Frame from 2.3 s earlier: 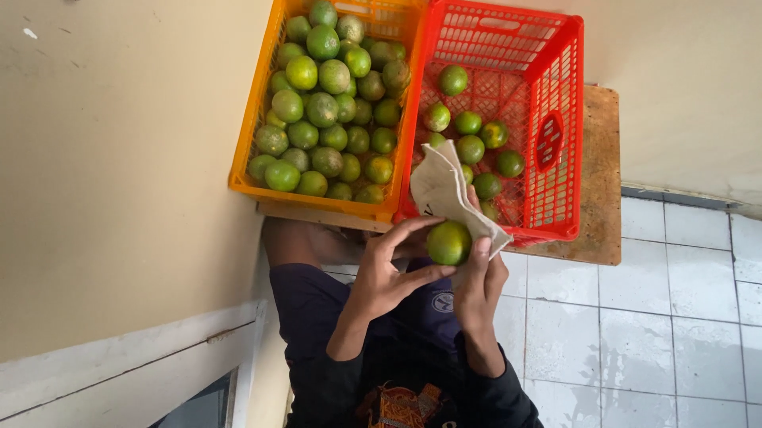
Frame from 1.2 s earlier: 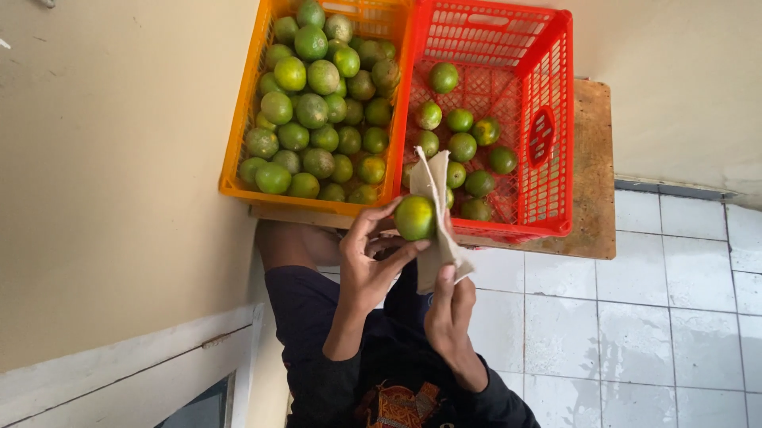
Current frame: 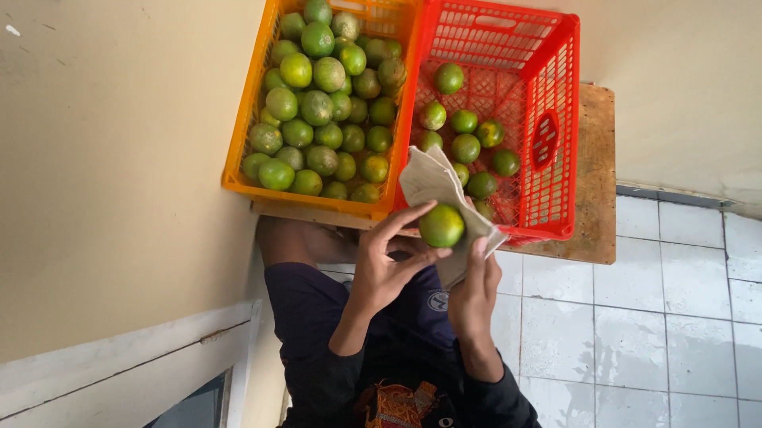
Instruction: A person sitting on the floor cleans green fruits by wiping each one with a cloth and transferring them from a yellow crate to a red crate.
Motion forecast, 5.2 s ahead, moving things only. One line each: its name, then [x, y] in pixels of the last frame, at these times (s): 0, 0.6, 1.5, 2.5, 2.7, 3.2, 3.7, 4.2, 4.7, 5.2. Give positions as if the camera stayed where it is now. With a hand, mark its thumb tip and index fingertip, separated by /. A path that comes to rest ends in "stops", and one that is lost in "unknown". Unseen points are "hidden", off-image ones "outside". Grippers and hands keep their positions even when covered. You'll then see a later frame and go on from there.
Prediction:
green citrus fruit: [442, 226] [409, 212] [400, 218] [439, 246] [418, 221] [418, 216] [416, 215] [421, 218] [431, 232] [440, 242]
folded white cloth: [450, 204] [431, 218] [421, 212] [439, 198] [437, 207] [439, 210] [438, 215] [446, 220] [450, 219] [449, 209]
left hand: [450, 252]/[435, 198] [420, 236]/[396, 189] [409, 233]/[399, 205] [443, 272]/[433, 219] [430, 245]/[406, 199] [425, 242]/[406, 193] [425, 242]/[408, 194] [429, 246]/[412, 197] [436, 261]/[425, 208] [441, 269]/[436, 216]
right hand: [483, 218]/[457, 210] [426, 267]/[422, 226] [404, 263]/[405, 224] [463, 239]/[446, 200] [432, 254]/[430, 227] [434, 263]/[441, 229] [421, 276]/[434, 240] [446, 282]/[466, 250] [457, 269]/[458, 231] [471, 256]/[465, 211]

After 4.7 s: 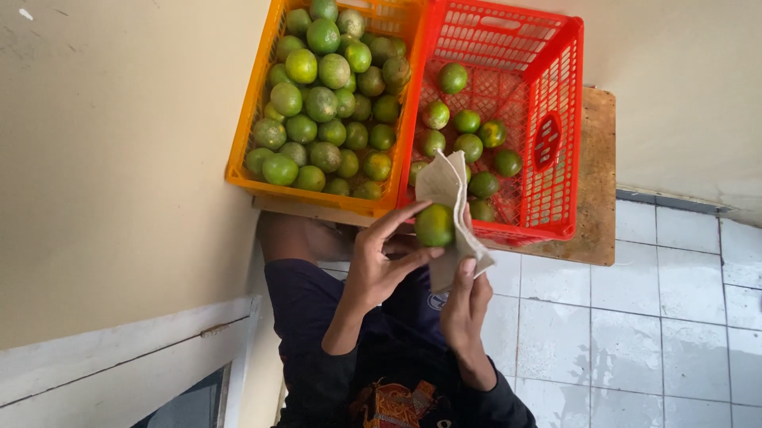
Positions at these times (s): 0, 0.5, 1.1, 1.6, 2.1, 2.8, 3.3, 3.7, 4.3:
green citrus fruit: [436, 226] [445, 237] [445, 235] hidden hidden [455, 239] [455, 235] [455, 246] [443, 225]
folded white cloth: [455, 214] [455, 204] [449, 196] [437, 204] [429, 203] [453, 190] [458, 190] [470, 200] [465, 214]
left hand: [441, 255]/[430, 202] [445, 264]/[441, 210] [451, 253]/[440, 206] [425, 243]/[419, 202] [411, 232]/[405, 194] [459, 269]/[448, 214] [455, 266]/[448, 214] [453, 274]/[449, 222] [446, 253]/[432, 202]
right hand: [462, 263]/[462, 227] [476, 250]/[470, 206] [473, 241]/[456, 205] [417, 254]/[419, 215] [401, 264]/[400, 226] [490, 241]/[475, 197] [485, 243]/[480, 196] [489, 249]/[479, 200] [482, 261]/[466, 227]

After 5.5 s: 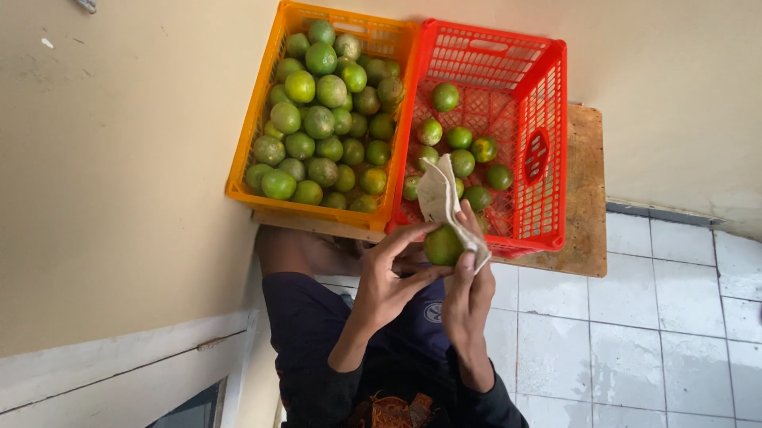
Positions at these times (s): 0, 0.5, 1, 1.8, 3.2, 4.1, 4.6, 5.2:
green citrus fruit: [444, 245] [415, 230] [413, 231] [406, 220] [438, 260] [448, 252] [445, 243] [429, 231]
left hand: [445, 269]/[436, 224] [426, 256]/[415, 210] [421, 250]/[420, 207] [413, 238]/[411, 201] [445, 284]/[441, 236] [448, 276]/[447, 230] [443, 270]/[434, 231] [438, 253]/[423, 210]
right hand: [467, 254]/[459, 216] [431, 272]/[432, 234] [423, 269]/[422, 232] [416, 266]/[417, 226] [459, 261]/[452, 219] [474, 245]/[469, 202] [462, 249]/[457, 208] [451, 270]/[458, 226]

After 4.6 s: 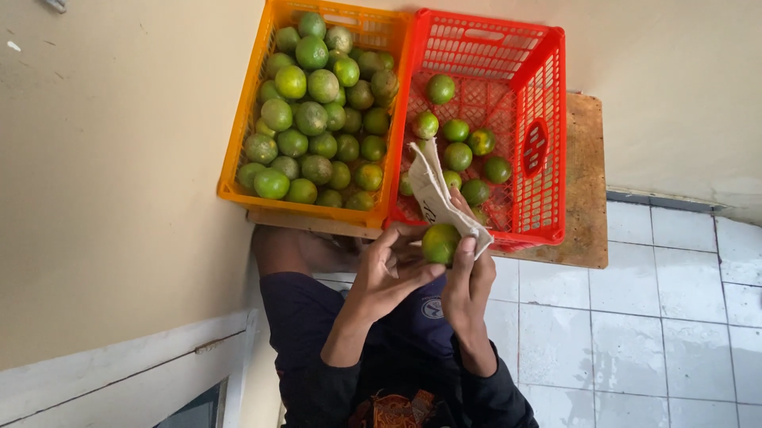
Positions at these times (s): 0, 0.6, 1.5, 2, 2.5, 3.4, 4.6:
green citrus fruit: [442, 244] [425, 232] [427, 233] [429, 237] [447, 251] [412, 239] [427, 260]
folded white cloth: [443, 200] [448, 210] [444, 224] [412, 242] [408, 226] [415, 202] [416, 203]
left hand: [441, 271]/[431, 231] [435, 255]/[419, 210] [437, 259]/[408, 215] [440, 257]/[418, 222] [453, 274]/[443, 231] [422, 252]/[405, 219] [434, 287]/[422, 232]
right hand: [459, 251]/[453, 209] [449, 273]/[455, 227] [464, 268]/[451, 229] [476, 251]/[438, 228] [469, 228]/[438, 216] [439, 252]/[437, 208] [456, 251]/[435, 215]

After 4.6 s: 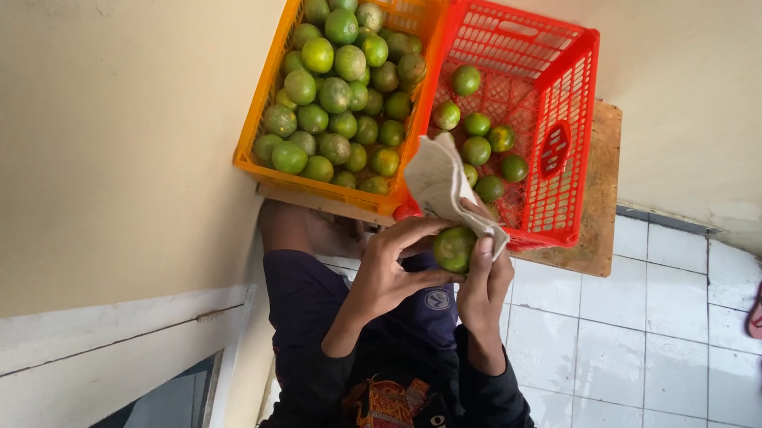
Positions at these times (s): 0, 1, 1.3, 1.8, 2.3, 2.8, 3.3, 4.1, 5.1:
green citrus fruit: [455, 248] [445, 226] [459, 240] [441, 235] [428, 217] [444, 225] [448, 222] [428, 206] [440, 224]
folded white cloth: [450, 190] [463, 206] [463, 191] [442, 194] [445, 196] [463, 202] [428, 216] [438, 194] [447, 189]
left hand: [459, 277]/[453, 220] [454, 258]/[438, 204] [470, 273]/[459, 212] [447, 263]/[438, 204] [443, 241]/[421, 205] [450, 256]/[435, 208] [458, 248]/[436, 217] [428, 231]/[430, 200] [449, 251]/[437, 201]
right hand: [488, 242]/[466, 204] [468, 251]/[471, 216] [490, 240]/[478, 196] [454, 239]/[467, 210] [449, 255]/[459, 214] [462, 270]/[477, 229] [491, 228]/[452, 209] [435, 249]/[438, 210] [461, 241]/[461, 201]

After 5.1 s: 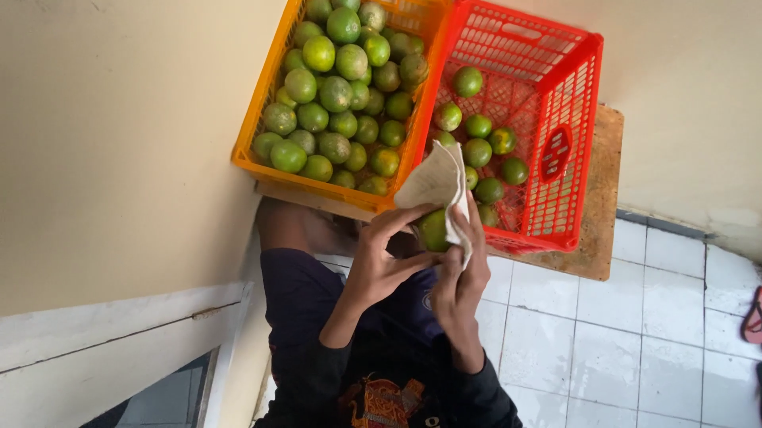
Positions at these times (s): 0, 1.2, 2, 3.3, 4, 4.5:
green citrus fruit: [436, 229] [430, 230] [429, 227] [454, 237] [445, 228] [453, 241]
folded white cloth: [443, 195] [421, 188] [450, 195] [413, 221] [428, 218] [443, 193]
left hand: [445, 257]/[434, 206] [429, 244]/[412, 227] [444, 260]/[428, 209] [455, 262]/[450, 216] [448, 251]/[436, 205] [460, 264]/[452, 210]
right hand: [457, 248]/[457, 206] [456, 227]/[439, 187] [446, 261]/[451, 211] [472, 214]/[436, 205] [483, 228]/[463, 206] [486, 233]/[463, 201]

